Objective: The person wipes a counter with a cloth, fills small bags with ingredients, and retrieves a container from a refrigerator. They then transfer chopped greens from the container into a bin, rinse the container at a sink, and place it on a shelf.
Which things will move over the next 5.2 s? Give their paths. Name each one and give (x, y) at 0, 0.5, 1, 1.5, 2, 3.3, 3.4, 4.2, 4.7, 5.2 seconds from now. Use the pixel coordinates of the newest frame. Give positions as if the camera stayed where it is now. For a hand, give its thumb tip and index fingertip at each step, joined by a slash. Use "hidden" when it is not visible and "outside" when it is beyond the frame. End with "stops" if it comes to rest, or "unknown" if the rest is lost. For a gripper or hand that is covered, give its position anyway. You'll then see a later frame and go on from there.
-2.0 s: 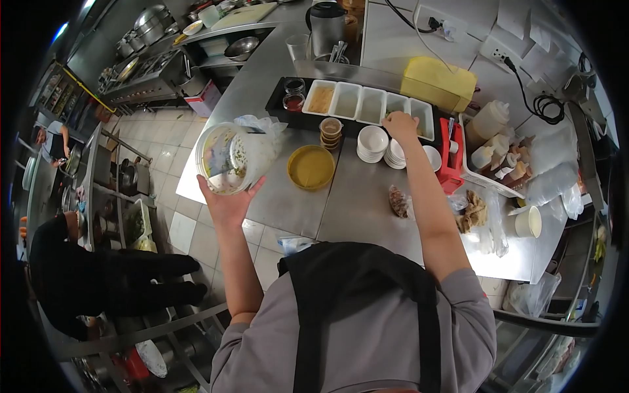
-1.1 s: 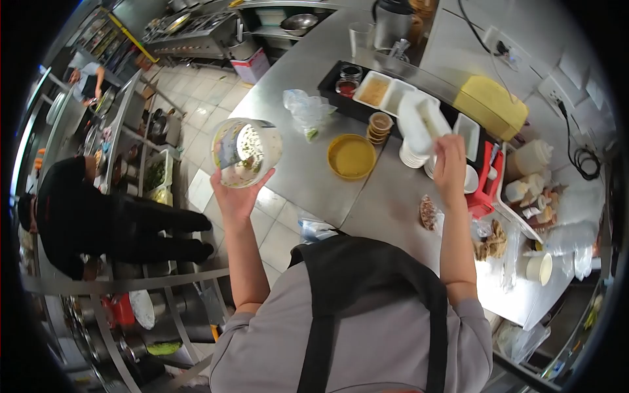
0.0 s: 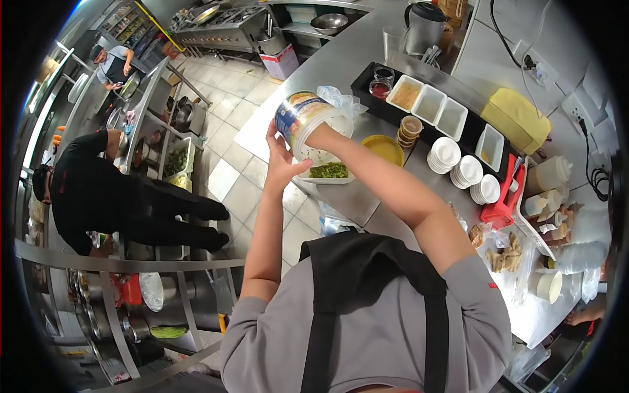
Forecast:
clear plastic tub with blue label: (313, 125) (317, 136) (315, 129) (294, 119) (359, 136) (415, 213) stops
round yellow lid: (384, 150) (384, 150) (384, 150) (384, 150) (404, 193) (432, 203) stops
clear plastic bag with green scraps: (342, 102) (342, 102) (342, 102) (342, 102) (342, 102) (339, 96) (345, 93) (316, 160) (319, 155) (324, 148)
left hand: (312, 159)/(276, 119) (312, 165)/(281, 123) (313, 160)/(280, 118) (273, 133)/(273, 131) (343, 145)/(328, 131) (342, 90)/(330, 88) (342, 84)/(331, 84) (303, 140)/(302, 134) (321, 170)/(300, 133) (327, 161)/(295, 127)
right hand: (284, 130)/(282, 113) (306, 148)/(300, 133) (338, 169)/(333, 168) (360, 156)/(353, 152) (426, 206)/(428, 199) (538, 321)/(543, 320) (543, 264)/(547, 254) (343, 143)/(330, 137) (346, 140)/(338, 131) (351, 139)/(346, 130)

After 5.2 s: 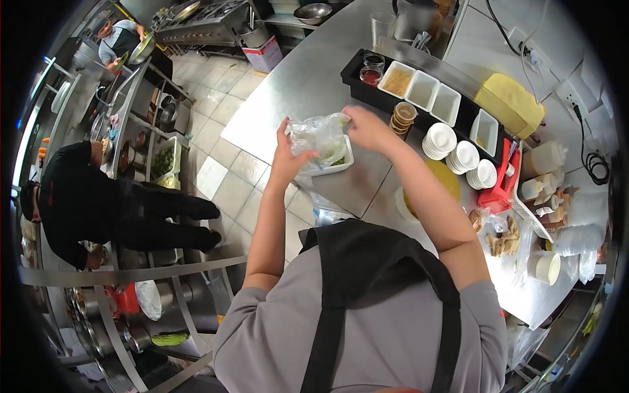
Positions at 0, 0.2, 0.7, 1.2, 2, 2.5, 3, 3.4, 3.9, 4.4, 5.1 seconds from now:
white rectangular bin for chopped greens: (330, 157) (330, 157) (330, 157) (330, 157) (441, 111) (475, 125) (471, 120) stops
clear plastic bag with green scraps: (318, 139) (319, 138) (314, 149) (317, 147) (557, 213) (526, 325) (520, 262) (530, 252) (527, 258) stops
clear bag of dark red-brown bits: (458, 213) (458, 213) (458, 213) (458, 213) (458, 213) (458, 213) (464, 222) (474, 214) (480, 205) (490, 206) (472, 166)
left hand: (321, 152)/(286, 117) (324, 155)/(286, 118) (295, 147)/(288, 134) (313, 162)/(291, 128) (449, 122)/(421, 80) (492, 130)/(475, 97) (458, 219)/(470, 213) (475, 211)/(478, 205) (484, 210)/(489, 198) (500, 204)/(499, 198) (481, 155)/(481, 152)
right hand: (346, 128)/(339, 118) (342, 133)/(336, 121) (338, 139)/(331, 129) (336, 125)/(335, 120) (547, 241)/(550, 227) (514, 335)/(520, 327) (520, 270)/(528, 278) (516, 243)/(529, 242) (501, 217)/(509, 214) (504, 208)/(510, 206) (486, 170)/(494, 170)

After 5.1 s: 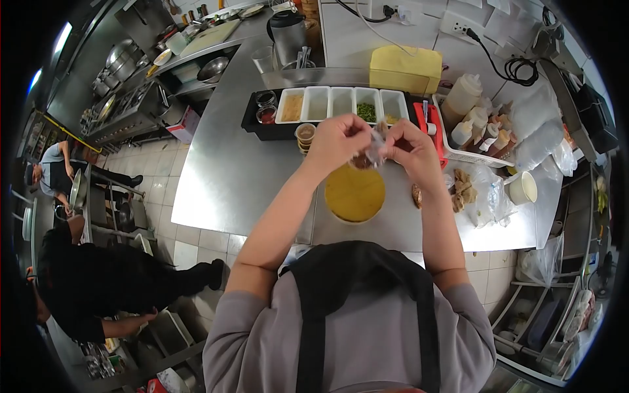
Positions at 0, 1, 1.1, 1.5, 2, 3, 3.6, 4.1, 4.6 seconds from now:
clear bag of dark red-brown bits: (368, 154) (261, 125) (252, 116) (298, 73) (329, 126) (389, 94) (342, 87) (343, 94) (350, 81)
left hand: (370, 140)/(371, 136) (269, 36)/(258, 48) (277, 42)/(260, 52) (220, 54)/(216, 63) (330, 80)/(329, 85) (339, 92)/(331, 92) (334, 58)/(336, 61) (338, 43)/(335, 48) (328, 109)/(322, 107)
right hand: (379, 151)/(388, 146) (329, 134)/(307, 109) (310, 122)/(294, 94) (318, 84)/(333, 79) (383, 86)/(365, 82) (392, 97)/(399, 94) (347, 94)/(353, 80) (348, 71)/(353, 67) (367, 66)/(367, 60)

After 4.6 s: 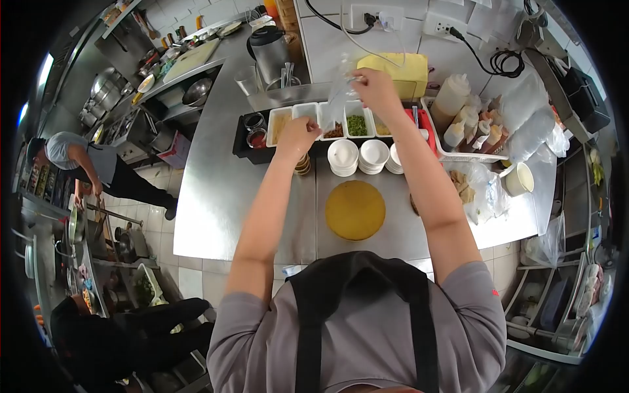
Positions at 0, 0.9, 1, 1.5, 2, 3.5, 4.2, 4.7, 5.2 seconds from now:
clear bag of dark red-brown bits: (338, 96) (495, 183) (492, 180) hidden hidden hidden hidden hidden hidden
clear bag of golden-brown bits: (414, 205) (422, 204) (422, 204) (427, 202) (441, 179) (356, 189) (356, 195) (345, 175) (336, 166)
long empty clear plastic bag: hidden hidden hidden (485, 208) (494, 192) stops
left hand: (318, 128)/(312, 126) (437, 187)/(439, 188) (436, 187)/(437, 187) (431, 182)/(435, 182) (436, 169)/(434, 158) (352, 170)/(342, 166) (342, 178)/(342, 172) (326, 158)/(335, 157) (313, 153)/(307, 143)
right hand: (354, 81)/(353, 74) (500, 218)/(507, 220) (509, 220)/(520, 223) (489, 177)/(509, 170) (478, 175)/(492, 165) (368, 172)/(372, 166) (359, 182)/(355, 177) (359, 167)/(357, 162) (346, 144)/(345, 139)

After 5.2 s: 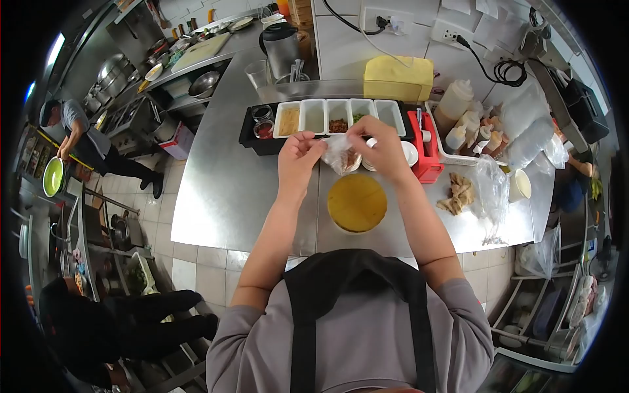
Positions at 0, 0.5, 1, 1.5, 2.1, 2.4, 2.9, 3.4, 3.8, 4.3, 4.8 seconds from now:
clear bag of golden-brown bits: (343, 155) (329, 143) (311, 104) (326, 123) (390, 121) (369, 107) (323, 97) (319, 93) (322, 92) (316, 108) (313, 102)
left hand: (322, 141)/(316, 132) (323, 143)/(330, 127) (333, 121)/(329, 120) (279, 89)/(288, 82) (290, 88)/(292, 81) (309, 111)/(308, 102) (312, 119)/(312, 101) (325, 106)/(315, 96) (320, 97)/(314, 92) (314, 105)/(311, 101) (308, 129)/(294, 114)
right hand: (354, 135)/(354, 129) (352, 77)/(344, 75) (339, 90)/(340, 90) (341, 143)/(341, 129) (411, 89)/(387, 101) (380, 95)/(381, 97) (323, 71)/(332, 74) (322, 71)/(322, 75) (328, 78)/(328, 77) (315, 85)/(318, 83) (306, 72)/(310, 71)

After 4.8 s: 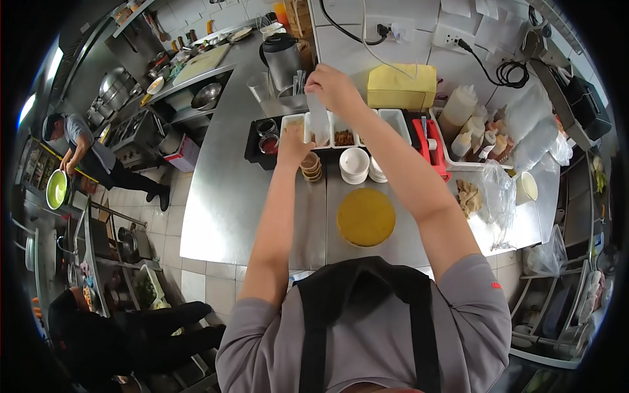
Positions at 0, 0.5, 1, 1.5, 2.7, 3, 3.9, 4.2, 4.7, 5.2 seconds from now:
clear plastic tub with blue label: (366, 222) (366, 222) (366, 222) (376, 223) (566, 227) (572, 215) (557, 184) (574, 196) (584, 187) (598, 184)
round yellow lid: (366, 217) (366, 217) (366, 217) (374, 218) (570, 216) (575, 208) (562, 176) (577, 188) (585, 180) (595, 165)
clear bag of golden-brown bits: (317, 118) (384, 128) (490, 200) (456, 206) (568, 247) (576, 255) (548, 250) hidden hidden hidden
left hand: (313, 143)/(298, 128) (309, 164)/(305, 155) (351, 231)/(348, 201) (389, 259)/(385, 208) (579, 240)/(581, 207) (578, 224)/(583, 202) (567, 187)/(569, 173) (583, 199)/(582, 182) (588, 189)/(589, 176) (597, 162)/(595, 166)
right hand: (309, 87)/(313, 86) (445, 121)/(445, 120) (517, 196)/(526, 196) (467, 196)/(480, 189) (571, 245)/(569, 240) (576, 260)/(574, 255) (550, 243)/(549, 254) (559, 247)/(560, 248) (577, 210)/(575, 210) (598, 185)/(603, 186)

